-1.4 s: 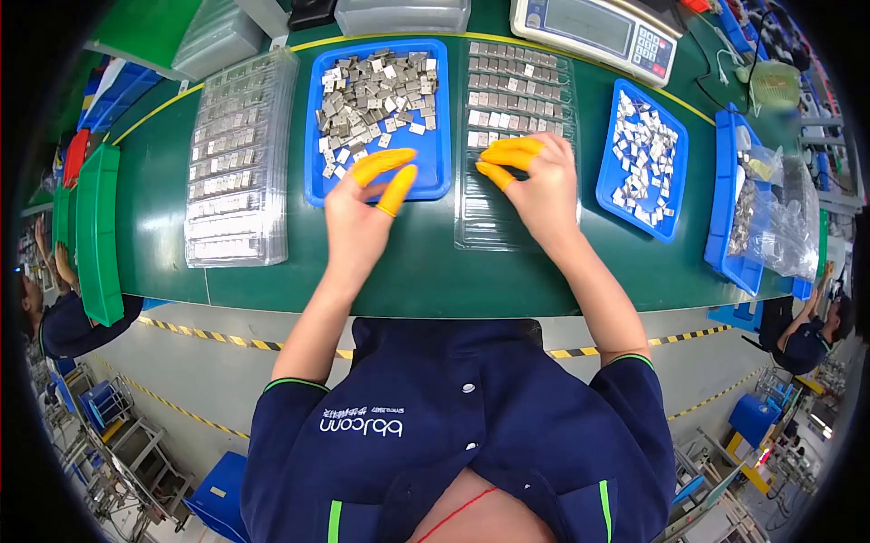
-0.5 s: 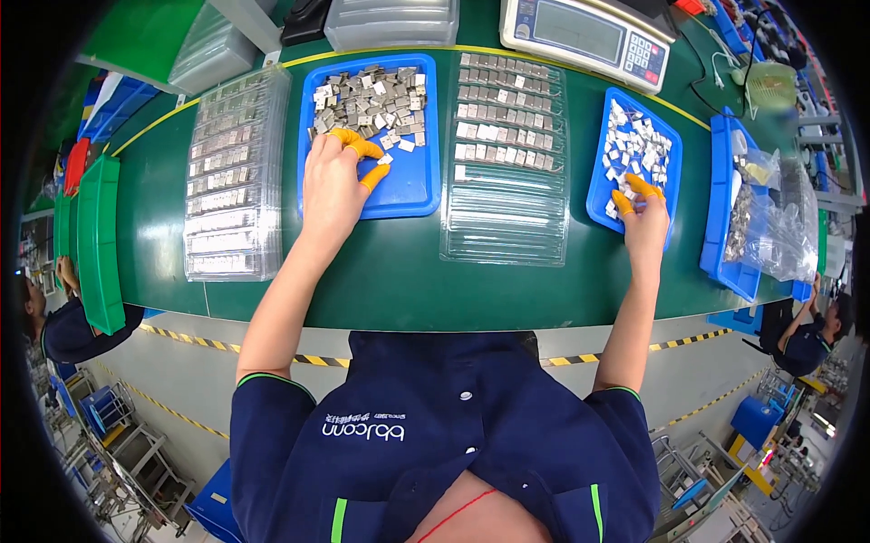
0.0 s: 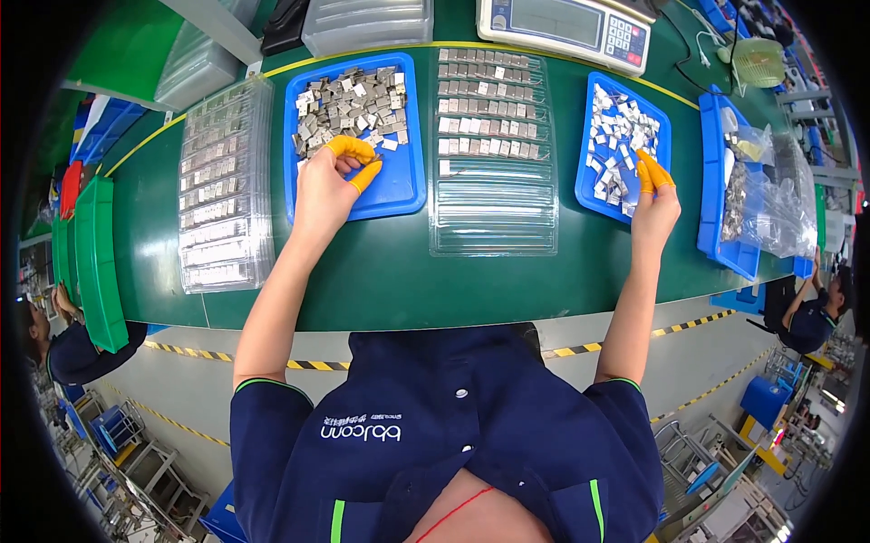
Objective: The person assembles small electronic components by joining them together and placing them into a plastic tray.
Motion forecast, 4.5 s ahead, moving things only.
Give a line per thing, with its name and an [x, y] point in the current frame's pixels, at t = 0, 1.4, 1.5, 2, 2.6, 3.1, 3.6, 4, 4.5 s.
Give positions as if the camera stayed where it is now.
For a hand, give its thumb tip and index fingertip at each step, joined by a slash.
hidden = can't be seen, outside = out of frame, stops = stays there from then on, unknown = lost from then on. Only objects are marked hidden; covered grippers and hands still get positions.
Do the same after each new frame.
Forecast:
silver metal connector shell: [377, 159] [456, 204] [460, 208] [468, 197] [452, 171] stops
white connector insert: [639, 153] [465, 208] [467, 215] hidden hidden hidden hidden hidden hidden
silver metal connector shell: hidden hidden hidden hidden hidden [378, 162] [378, 162] [394, 160] [396, 153]
white connector insert: hidden hidden hidden hidden hidden hidden [621, 158] [619, 162] [492, 197]
left hand: [375, 173]/[368, 160] [448, 216]/[445, 191] [447, 215]/[446, 192] [457, 209]/[461, 190] [365, 179]/[366, 161] [366, 172]/[352, 156] [373, 172]/[368, 160] [394, 166]/[388, 149] [393, 168]/[390, 152]
right hand: [644, 174]/[649, 162] [472, 222]/[472, 199] [472, 223]/[472, 198] [469, 215]/[471, 195] [469, 177]/[466, 170] [613, 170]/[626, 159] [628, 173]/[635, 170] [623, 168]/[625, 163] [505, 206]/[504, 187]

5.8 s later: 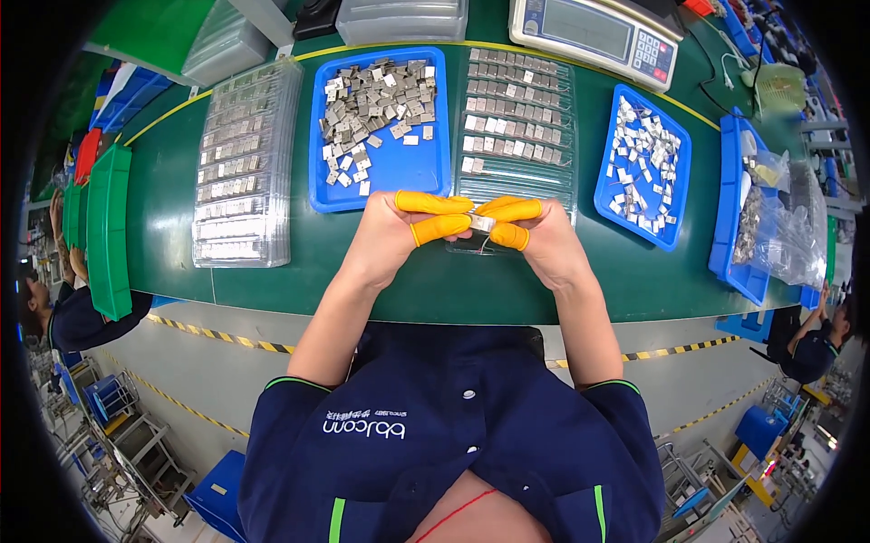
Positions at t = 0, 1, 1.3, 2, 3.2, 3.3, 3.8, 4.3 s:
silver metal connector shell: [480, 223] [481, 193] [469, 211] [473, 193] [492, 166] stops
left hand: [455, 221]/[461, 204] [440, 177]/[448, 179] [467, 206]/[463, 209] [457, 208]/[454, 200] [465, 288]/[476, 258] [464, 288]/[475, 258] [395, 167]/[395, 146] [413, 153]/[406, 145]
right hand: [485, 230]/[480, 213] [491, 202]/[491, 188] [478, 226]/[481, 200] [487, 201]/[493, 178] [518, 179]/[509, 166] [517, 179]/[510, 166] [622, 169]/[639, 154] [637, 189]/[644, 182]

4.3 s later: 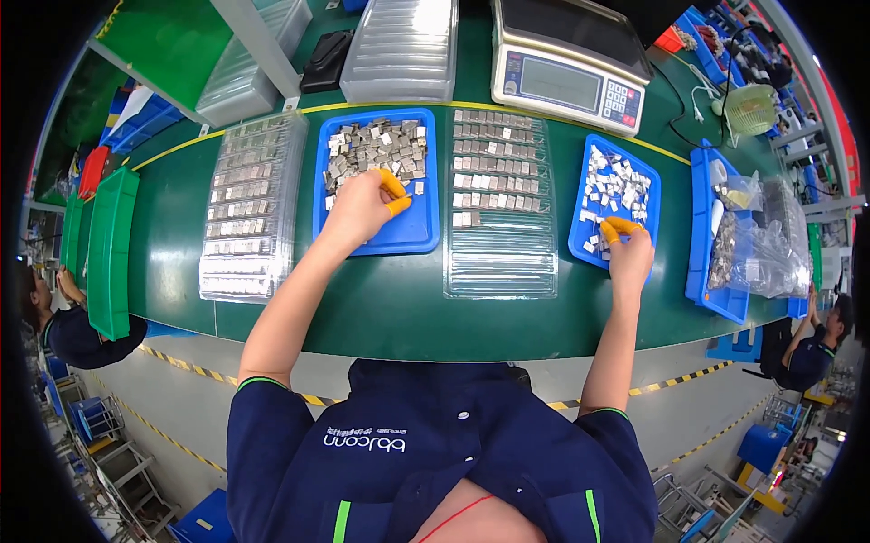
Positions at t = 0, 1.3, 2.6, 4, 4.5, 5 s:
silver metal connector shell: hidden [430, 203] [469, 255] [499, 225] [491, 217] [484, 219]
white connector insert: [602, 223] [601, 214] [472, 257] hidden hidden hidden
left hand: [403, 206]/[396, 199] [417, 212]/[423, 199] [450, 261]/[452, 240] [451, 254]/[453, 252] [470, 256]/[460, 222] [489, 269]/[470, 231]
right hand: [610, 228]/[616, 221] [605, 226]/[607, 212] [480, 263]/[485, 252] [504, 241]/[509, 216] [506, 231]/[506, 220] [508, 230]/[497, 219]

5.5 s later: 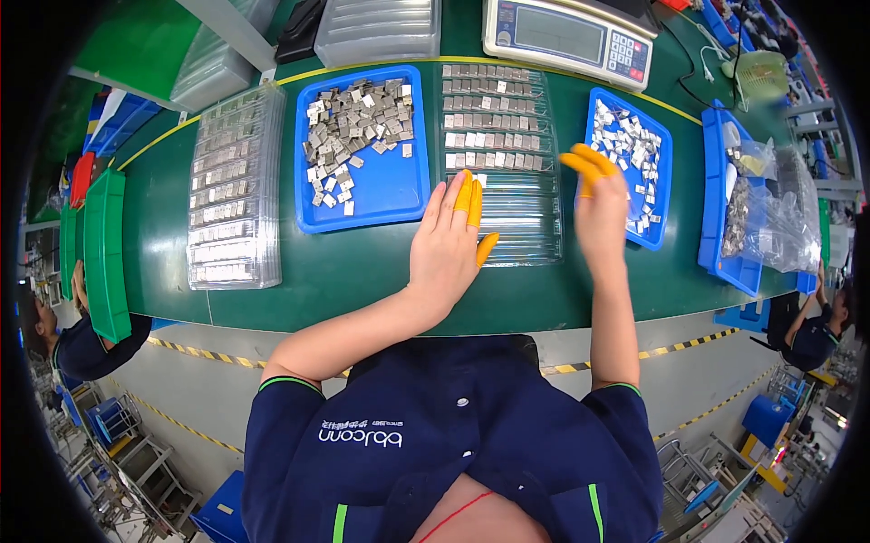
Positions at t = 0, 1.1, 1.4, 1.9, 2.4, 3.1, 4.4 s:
silver metal connector shell: hidden [379, 123] [365, 118] [415, 154] [425, 163] [494, 198] hidden
white connector insert: hidden [628, 157] [630, 159] [641, 160] [642, 161] [504, 198] hidden
left hand: [491, 234]/[468, 200] [372, 134]/[361, 125] [351, 125]/[352, 115] [399, 160]/[409, 148] [420, 173]/[427, 159] [474, 201]/[478, 182] [479, 221]/[485, 225]
right hand: [580, 183]/[571, 162] [628, 164]/[636, 158] [635, 170]/[638, 159] [639, 170]/[644, 163] [643, 173]/[648, 162] [520, 203]/[521, 183] [499, 231]/[501, 209]

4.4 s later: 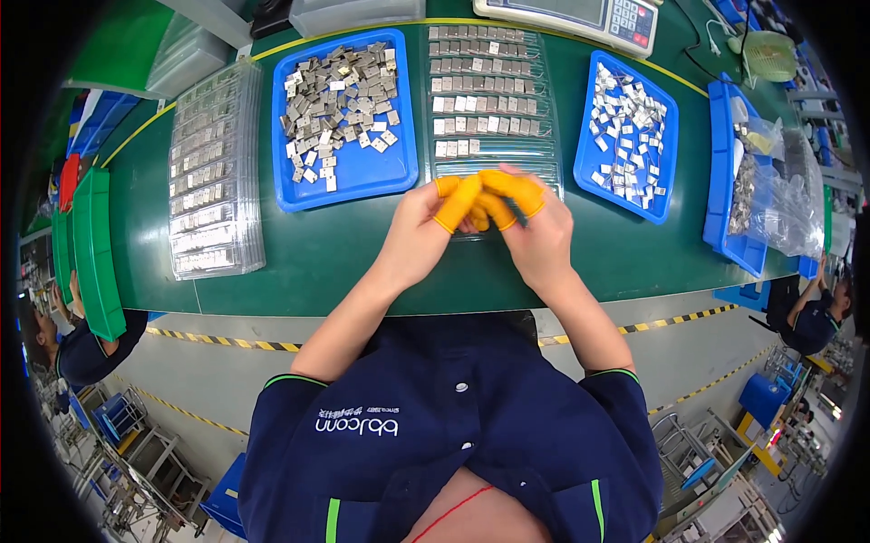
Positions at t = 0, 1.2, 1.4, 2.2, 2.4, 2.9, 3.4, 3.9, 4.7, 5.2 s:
silver metal connector shell: hidden hidden hidden [354, 130] [354, 123] [371, 130] [453, 156] [464, 185] [478, 191] [497, 148]
white connector insert: hidden hidden hidden hidden hidden [594, 125] [522, 139] [478, 188] hidden hidden
left hand: [470, 191]/[478, 194] [351, 157]/[385, 173] [328, 162]/[351, 173] [346, 140]/[332, 126] [347, 138]/[341, 117] [361, 141]/[356, 123] [436, 169]/[433, 141] [445, 195]/[447, 169] [465, 205]/[469, 178] [376, 164]/[378, 140]
right hand: [493, 201]/[495, 177] [517, 160]/[508, 148] [515, 158]/[507, 143] [620, 154]/[626, 146] [605, 143]/[611, 126] [602, 136]/[610, 128] [541, 148]/[549, 125] [477, 198]/[482, 171] [498, 200]/[505, 181] [518, 160]/[511, 148]

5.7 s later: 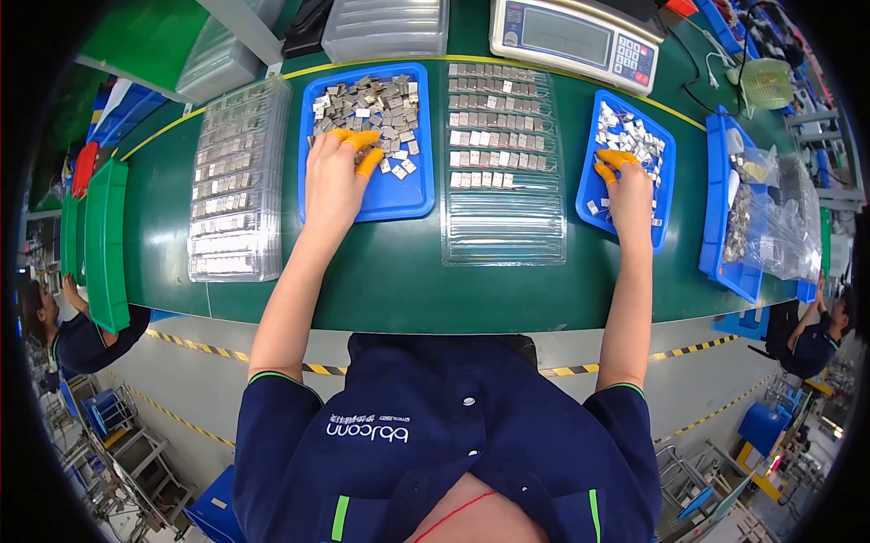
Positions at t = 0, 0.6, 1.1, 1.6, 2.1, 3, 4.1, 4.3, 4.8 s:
silver metal connector shell: [377, 145] [434, 151] [476, 203] [480, 233] [517, 186] hidden [518, 184] stops
white connector insert: [598, 159] [565, 167] [488, 204] [487, 232] hidden hidden hidden hidden hidden
left hand: [370, 156]/[365, 140] [422, 165]/[425, 155] [462, 212]/[467, 201] [471, 244]/[478, 232] [465, 215]/[473, 205] [418, 222]/[423, 198] [386, 194]/[377, 164] [374, 183]/[364, 162] [377, 181]/[373, 164]
right hand: [607, 172]/[608, 159] [576, 175]/[578, 156] [500, 208]/[501, 186] [486, 239]/[486, 224] [519, 202]/[520, 186] [476, 185]/[475, 170] [543, 191]/[540, 177] [611, 186]/[618, 167] [622, 193]/[631, 187]

